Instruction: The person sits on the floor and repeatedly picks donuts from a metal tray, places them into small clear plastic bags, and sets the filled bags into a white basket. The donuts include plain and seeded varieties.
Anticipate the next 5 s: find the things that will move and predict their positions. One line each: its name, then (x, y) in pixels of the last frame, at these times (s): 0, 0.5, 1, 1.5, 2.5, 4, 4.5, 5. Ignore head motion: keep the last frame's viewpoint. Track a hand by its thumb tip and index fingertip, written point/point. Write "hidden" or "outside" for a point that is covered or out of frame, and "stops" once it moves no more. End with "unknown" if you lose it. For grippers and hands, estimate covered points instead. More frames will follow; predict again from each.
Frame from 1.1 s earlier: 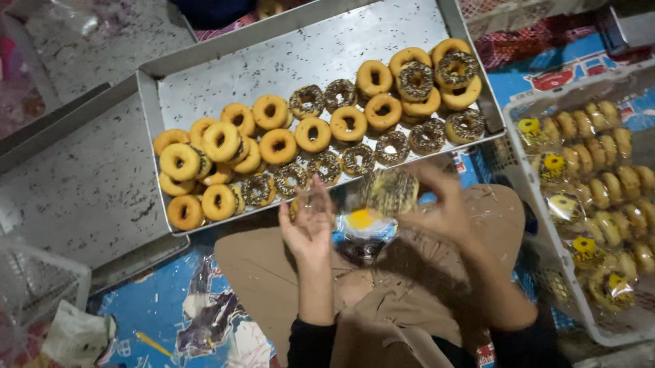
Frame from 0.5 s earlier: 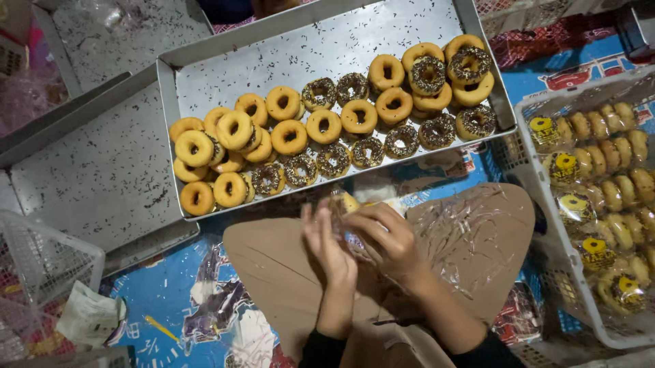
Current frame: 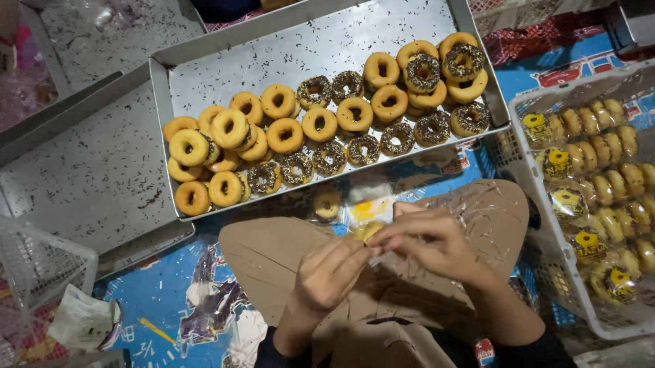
chocolate sprinkle donut: (365, 233) (314, 261) (292, 244) (324, 203) stops
chocolate sprinkle donut: (463, 62) (463, 62) (463, 62) (463, 62) (463, 62) (350, 216) (385, 212) (320, 207)
clear plastic bag: (366, 240) (317, 261) (294, 248) (324, 206) stops
clear bag with yellow label: hidden hidden hidden (356, 202) (379, 189) (327, 197) (316, 195) (318, 205)
left hand: (365, 257)/(364, 248) (300, 240)/(302, 230) (278, 249)/(273, 254) (314, 205)/(303, 206) (335, 206)/(335, 175) (301, 194)/(312, 179) (294, 194)/(308, 180) (309, 205)/(297, 172)
right hand: (387, 249)/(380, 238) (421, 214)/(421, 193) (319, 248)/(324, 254) (368, 199)/(365, 181) (378, 239)/(375, 192) (366, 240)/(370, 204) (390, 235)/(402, 199) (356, 229)/(349, 200)

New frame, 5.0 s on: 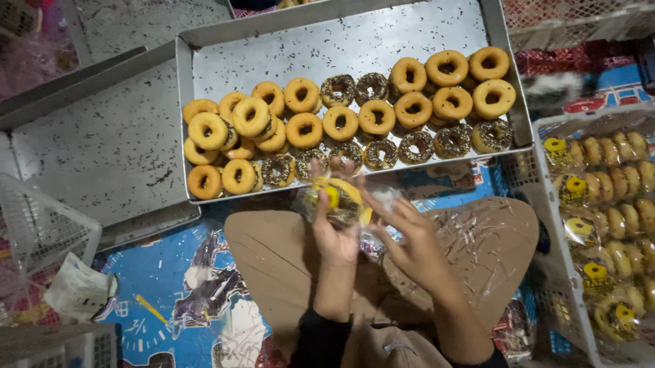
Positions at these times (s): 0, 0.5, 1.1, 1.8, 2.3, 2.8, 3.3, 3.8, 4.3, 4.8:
chocolate sprinkle donut: (339, 202) (380, 284) (369, 257) (314, 272) (282, 266) (390, 215) (389, 237) (627, 129) (607, 124) (607, 124)
clear bag with yellow label: (336, 200) (380, 282) (368, 260) (313, 272) (281, 267) (388, 214) (384, 235) (628, 127) (606, 120) (606, 120)
donut in clear wrapper: (335, 196) (335, 196) (335, 196) (335, 196) (335, 196) (335, 196) (335, 196) (342, 195) (349, 194) (527, 186)
left hand: (328, 199)/(317, 165) (368, 249)/(356, 238) (369, 276)/(366, 267) (291, 229)/(293, 232) (268, 265)/(264, 271) (340, 215)/(345, 192) (354, 212)/(382, 216) (346, 227)/(339, 194) (356, 205)/(351, 191) (420, 214)/(428, 198)
right hand: (372, 229)/(368, 198) (394, 250)/(389, 239) (445, 209)/(454, 193) (340, 254)/(342, 236) (310, 276)/(314, 262) (394, 224)/(399, 201) (389, 249)/(401, 201) (595, 143)/outside (590, 164)/(633, 139) (496, 206)/(531, 173)

